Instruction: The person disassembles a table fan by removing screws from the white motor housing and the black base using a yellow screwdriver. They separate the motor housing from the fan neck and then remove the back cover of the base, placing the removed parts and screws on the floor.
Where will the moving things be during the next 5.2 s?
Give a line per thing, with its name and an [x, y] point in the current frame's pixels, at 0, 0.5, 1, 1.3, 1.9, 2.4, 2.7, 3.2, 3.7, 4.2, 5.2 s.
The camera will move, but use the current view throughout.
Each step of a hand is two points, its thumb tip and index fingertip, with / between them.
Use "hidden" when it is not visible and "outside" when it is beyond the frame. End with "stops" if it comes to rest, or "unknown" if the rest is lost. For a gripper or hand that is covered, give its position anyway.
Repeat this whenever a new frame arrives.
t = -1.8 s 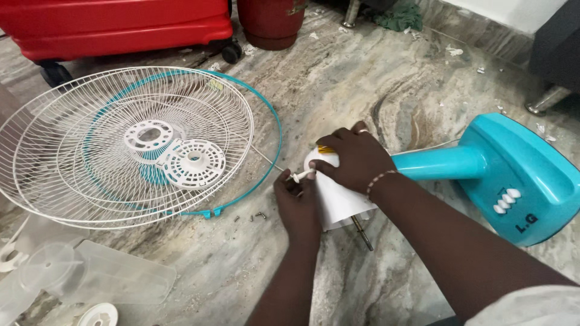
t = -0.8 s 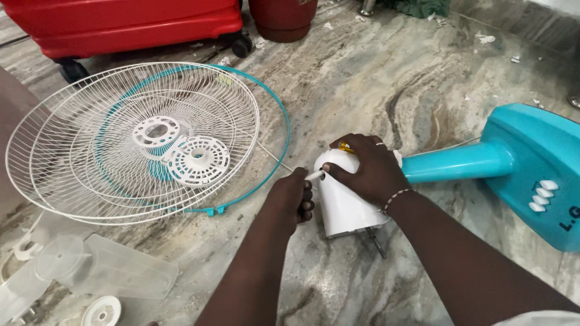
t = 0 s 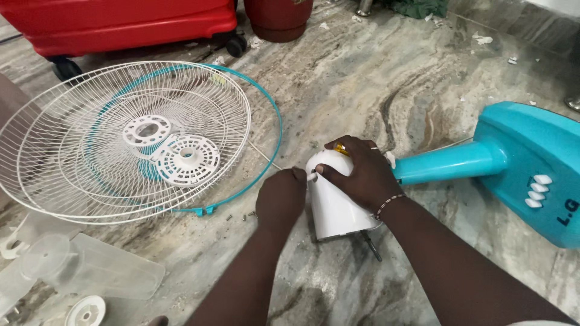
small white oscillation knob: [311, 177] [305, 180] [305, 182] [308, 179] [310, 183] [310, 182] [307, 183] [296, 175] stops
left hand: [299, 165]/[297, 184] [299, 170]/[304, 190] [306, 188]/[297, 187] [296, 173]/[302, 191] [300, 176]/[289, 183] [297, 184]/[295, 194] [291, 177]/[298, 195] [281, 166]/[286, 187] [280, 166]/[286, 188] [293, 186]/[287, 174] [286, 169]/[286, 189]
right hand: [318, 171]/[331, 148] [319, 171]/[332, 149] [319, 172]/[331, 149] [319, 173]/[331, 151] [320, 173]/[331, 151] [320, 172]/[332, 149] [320, 174]/[332, 149] [314, 171]/[319, 145] [314, 167]/[315, 148] stops

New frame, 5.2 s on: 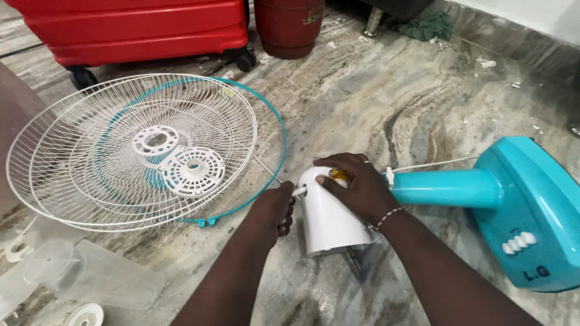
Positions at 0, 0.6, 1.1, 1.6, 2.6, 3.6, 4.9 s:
yellow screwdriver: [340, 175] [335, 174] [380, 156] [337, 186] [255, 229] [262, 234] [262, 234]
small white oscillation knob: [299, 191] [295, 190] [294, 192] [295, 193] [288, 196] [300, 193] [301, 198]
turquoise fan stand with motor: [485, 190] [485, 190] [487, 192] [495, 198] [482, 201] [476, 184] [476, 175]
left hand: [289, 183]/[289, 203] [285, 184]/[285, 209] [285, 183]/[286, 209] [287, 196]/[274, 196] [256, 206]/[257, 194] [289, 185]/[290, 197] [294, 194]/[291, 199]
right hand: [317, 181]/[317, 163] [317, 181]/[319, 159] [368, 160]/[381, 156] [331, 192]/[336, 163] [265, 230]/[269, 218] [306, 227]/[309, 169] [312, 227]/[307, 167]

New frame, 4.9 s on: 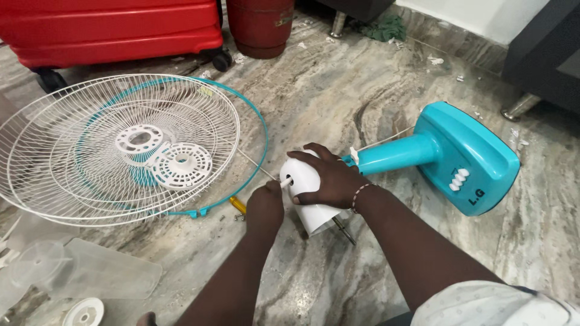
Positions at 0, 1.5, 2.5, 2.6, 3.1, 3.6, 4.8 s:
small white oscillation knob: [285, 183] [279, 166] [267, 160] [267, 157] [272, 159] stops
white plastic motor cover: [311, 192] [305, 184] [294, 177] [294, 174] [298, 175] [301, 175] [304, 175]
left hand: [279, 179]/[276, 185] [273, 170]/[268, 170] [263, 148]/[263, 173] [263, 149]/[254, 163] [261, 157]/[261, 169] [276, 170]/[262, 160] [277, 164]/[271, 165]
right hand: [298, 204]/[290, 153] [288, 189]/[290, 141] [278, 161]/[281, 134] [278, 156]/[280, 132] [283, 156]/[281, 134] [285, 156]/[283, 134] [289, 155]/[284, 134]

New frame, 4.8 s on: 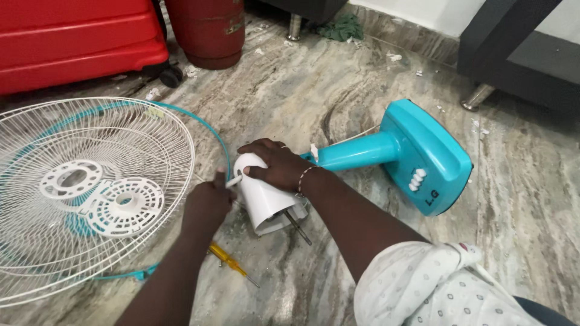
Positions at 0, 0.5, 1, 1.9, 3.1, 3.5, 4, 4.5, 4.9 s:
left hand: [235, 185]/[230, 186] [221, 176]/[226, 198] [228, 194]/[222, 185] [225, 184]/[214, 182] [227, 186]/[226, 194] [220, 179]/[234, 196] [233, 187]/[225, 183] [234, 195]/[232, 182] [227, 187]/[220, 176]

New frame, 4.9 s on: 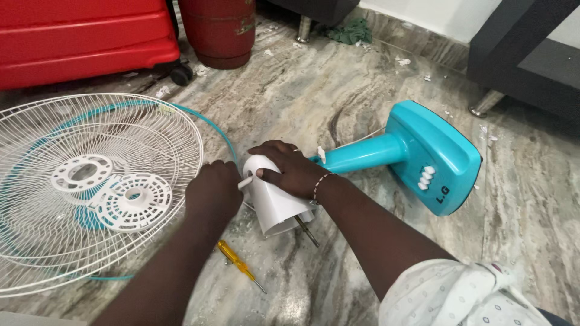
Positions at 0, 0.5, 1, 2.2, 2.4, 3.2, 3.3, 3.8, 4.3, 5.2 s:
small white oscillation knob: [245, 183] [243, 183] [241, 184] [244, 184] [245, 183] [241, 185] [240, 184] [236, 186] [240, 186] [228, 195]
left hand: [237, 190]/[231, 179] [238, 202]/[230, 182] [237, 203]/[221, 191] [250, 205]/[237, 184] [245, 193]/[244, 195] [235, 192]/[231, 181] [246, 201]/[235, 186] [243, 197]/[234, 194] [245, 205]/[230, 187] [229, 199]/[223, 187]

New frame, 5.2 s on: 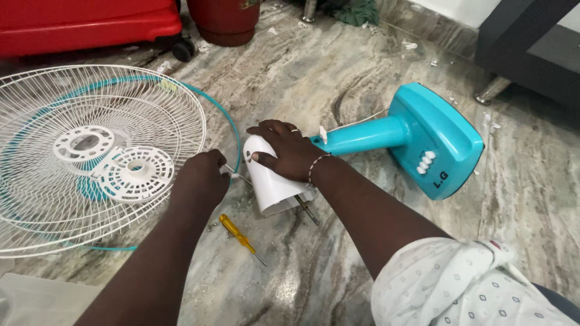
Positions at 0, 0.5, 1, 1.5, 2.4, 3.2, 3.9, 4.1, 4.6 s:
white plastic motor cover: [275, 176] [273, 157] [282, 162] [285, 150] [276, 136] [237, 126] [86, 130] [65, 133] [80, 118]
turquoise fan stand with motor: [396, 131] [403, 133] [412, 140] [404, 131] [401, 123] [405, 123] [398, 122] [369, 124] [359, 127]
left hand: [228, 175]/[223, 163] [288, 193]/[252, 144] [278, 197]/[260, 148] [290, 182]/[261, 136] [292, 137]/[247, 121] [243, 104]/[232, 118] [105, 107]/[13, 117] [59, 103]/[1, 133] [71, 102]/outside
right hand: [255, 159]/[250, 129] [295, 171]/[295, 144] [318, 199]/[314, 161] [285, 187]/[288, 189] [295, 155]/[304, 167] [293, 149]/[301, 167] [287, 153]/[300, 170] [273, 177]/[292, 186] [267, 194]/[287, 190]

